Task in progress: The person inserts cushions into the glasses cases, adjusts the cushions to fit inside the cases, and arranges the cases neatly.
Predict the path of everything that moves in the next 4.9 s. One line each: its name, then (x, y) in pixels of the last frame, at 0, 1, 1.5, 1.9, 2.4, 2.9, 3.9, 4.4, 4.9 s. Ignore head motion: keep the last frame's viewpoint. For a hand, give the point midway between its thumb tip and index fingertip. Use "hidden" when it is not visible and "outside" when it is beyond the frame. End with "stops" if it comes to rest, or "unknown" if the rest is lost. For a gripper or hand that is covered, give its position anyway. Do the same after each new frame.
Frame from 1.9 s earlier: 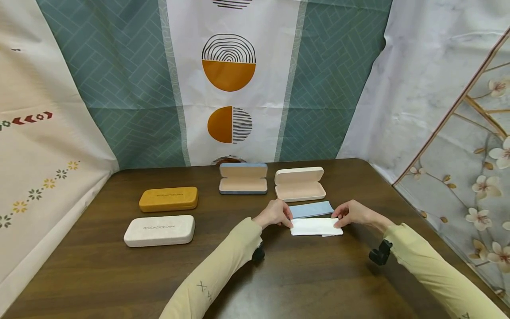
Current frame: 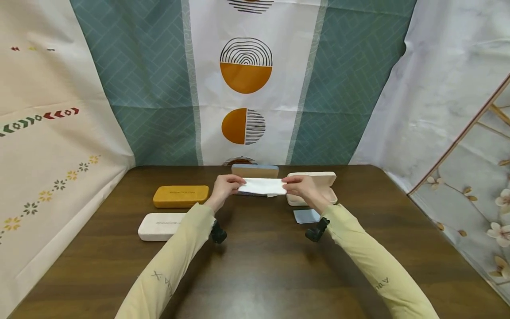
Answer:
white folded cloth cushion: (262, 186) (254, 185) (255, 186) (254, 186) (251, 190) stops
blue glasses case: (255, 173) (255, 173) (255, 173) (255, 173) (255, 173) (254, 179) (250, 183) stops
left hand: (240, 182) (234, 183) (235, 184) (234, 184) (231, 174) (233, 170) (230, 170) stops
right hand: (281, 183) (269, 182) (271, 185) (270, 184) (271, 174) (272, 170) (267, 171) stops

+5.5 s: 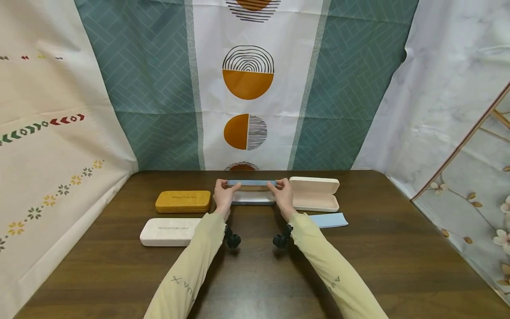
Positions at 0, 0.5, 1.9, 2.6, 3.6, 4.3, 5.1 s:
left hand: (232, 182) (231, 184) (232, 195) (229, 199) (246, 189) (297, 213) (297, 220)
right hand: (269, 183) (269, 185) (269, 193) (269, 198) (293, 191) (331, 205) (339, 215)

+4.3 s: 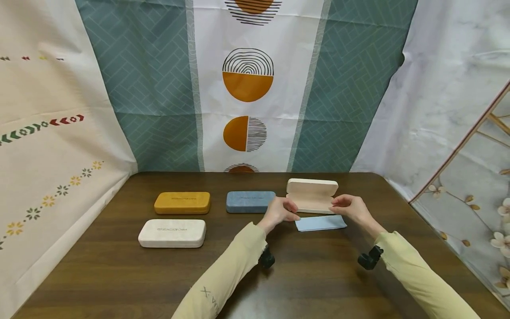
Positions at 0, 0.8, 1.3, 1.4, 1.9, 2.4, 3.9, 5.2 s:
light blue folded cloth cushion: (320, 223) (320, 221) (321, 221) (321, 221) (319, 211) (315, 207) (315, 201) (316, 207)
left hand: (296, 215) (296, 221) (297, 223) (298, 223) (296, 208) (291, 206) (293, 201) (289, 192)
right hand: (330, 206) (338, 217) (339, 220) (339, 219) (340, 209) (333, 205) (332, 201) (333, 196)

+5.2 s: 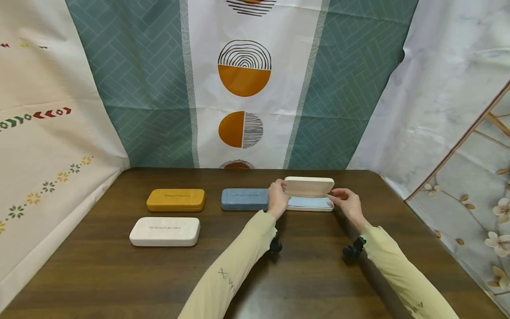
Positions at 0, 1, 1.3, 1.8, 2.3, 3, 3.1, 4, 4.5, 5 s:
white glasses case: (309, 194) (309, 194) (312, 198) (313, 199) (313, 199) (314, 202) (313, 203) (313, 205) stops
right hand: (330, 194) (327, 182) (328, 183) (330, 184) (330, 185) (331, 190) (331, 191) (335, 194) stops

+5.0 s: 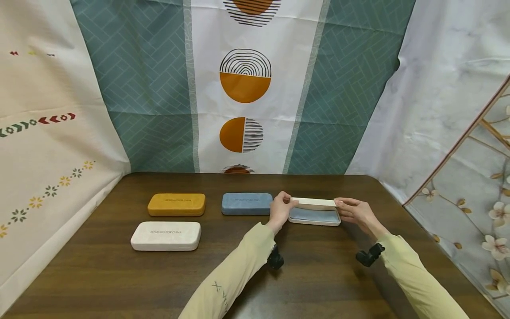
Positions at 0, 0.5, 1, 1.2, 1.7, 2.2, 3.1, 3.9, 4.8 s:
white glasses case: (314, 211) (314, 212) (313, 213) (313, 213) (314, 213) (314, 212) (312, 221) (280, 227) (250, 232)
left hand: (293, 201) (293, 202) (294, 202) (294, 203) (294, 205) (293, 209) (289, 222) (255, 227) (224, 233)
right hand: (336, 201) (334, 204) (335, 205) (335, 206) (335, 207) (334, 212) (333, 222) (302, 226) (273, 230)

